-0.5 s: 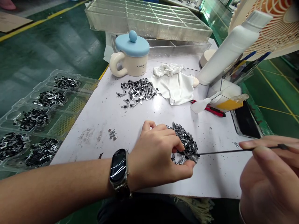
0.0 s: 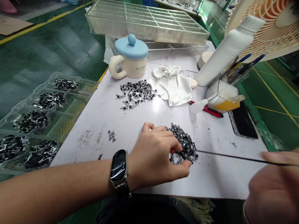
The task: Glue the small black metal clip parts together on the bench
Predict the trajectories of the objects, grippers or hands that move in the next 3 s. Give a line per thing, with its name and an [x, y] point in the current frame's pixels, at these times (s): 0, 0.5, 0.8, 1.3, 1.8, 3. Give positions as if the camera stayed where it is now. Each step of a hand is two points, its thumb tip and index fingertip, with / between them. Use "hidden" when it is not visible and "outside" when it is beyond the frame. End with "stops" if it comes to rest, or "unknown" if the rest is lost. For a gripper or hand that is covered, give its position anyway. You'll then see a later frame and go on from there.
black metal clip: [177, 159] [177, 160] [178, 160] [180, 160] [181, 159] [186, 167]
thin black rod: hidden [268, 89] [250, 96] hidden hidden hidden
left hand: [188, 163]/[176, 156] [187, 162]/[180, 155] [188, 160]/[182, 153] [186, 159]/[183, 154] [186, 155]/[183, 153] [193, 164]/[191, 157]

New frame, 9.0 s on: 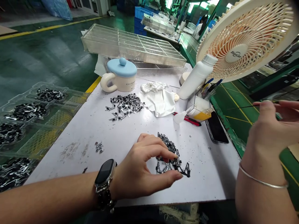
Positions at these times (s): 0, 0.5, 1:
thin black rod: [255, 105] [217, 108] [217, 108]
right hand: [260, 101]/[278, 99] [211, 143]/[213, 126] [188, 180]/[192, 165]

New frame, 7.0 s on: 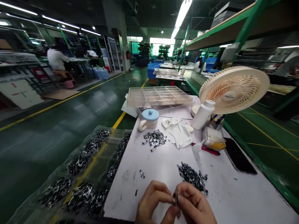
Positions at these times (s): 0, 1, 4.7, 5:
black metal clip: [176, 198] [176, 174] hidden [186, 188]
small translucent glue bottle: [197, 147] [198, 147] [207, 144] [207, 146]
left hand: [174, 204]/[173, 200] [173, 184]/[171, 173] [180, 189]/[178, 182] [184, 194]/[181, 183]
right hand: [180, 193]/[177, 195] [198, 151]/[207, 145] [206, 142]/[202, 141] [204, 145]/[202, 144]

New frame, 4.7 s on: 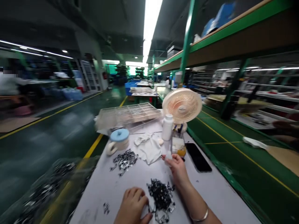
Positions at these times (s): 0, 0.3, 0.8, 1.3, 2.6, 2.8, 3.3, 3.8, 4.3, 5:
black metal clip: hidden [151, 213] [138, 214] [137, 212] [137, 212] [137, 212] [137, 212] [137, 212] [139, 216] [143, 186]
small translucent glue bottle: [169, 157] [169, 159] [169, 158] [166, 161] [167, 161] [167, 159] [165, 161] [168, 164] [169, 164] [171, 156]
crumpled white cloth: [143, 139] [143, 139] [143, 139] [146, 139] [165, 151] [164, 148] [150, 129] [147, 146] stops
left hand: [149, 217]/[147, 208] [153, 221]/[150, 208] [135, 222]/[138, 214] [149, 134]/[147, 133] [165, 144]/[164, 144] [164, 140]/[163, 141] [146, 115]/[147, 115] [141, 147]/[140, 141] [136, 223]/[136, 210] [141, 191]/[141, 184]
right hand: [168, 155]/[166, 155] [168, 158]/[167, 157] [168, 159]/[168, 157] [164, 161]/[166, 161] [166, 159]/[167, 157] [167, 158]/[168, 156] [165, 161]/[166, 160] [167, 164]/[170, 160] [167, 164]/[169, 159] [174, 153]/[172, 159]

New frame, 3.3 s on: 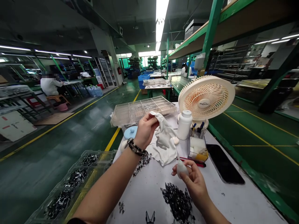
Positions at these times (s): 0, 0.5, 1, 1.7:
black metal clip: [150, 218] [150, 218] [153, 221] [156, 193]
small translucent glue bottle: [182, 169] [186, 172] [187, 173] [189, 165]
crumpled white cloth: [163, 129] [160, 147] stops
left hand: [158, 115]/[159, 114] [153, 149]/[152, 142] outside/[150, 213] [154, 198]/[153, 190]
right hand: [181, 170]/[183, 167] [184, 174]/[188, 166] [184, 174]/[186, 165] [193, 162]/[191, 167]

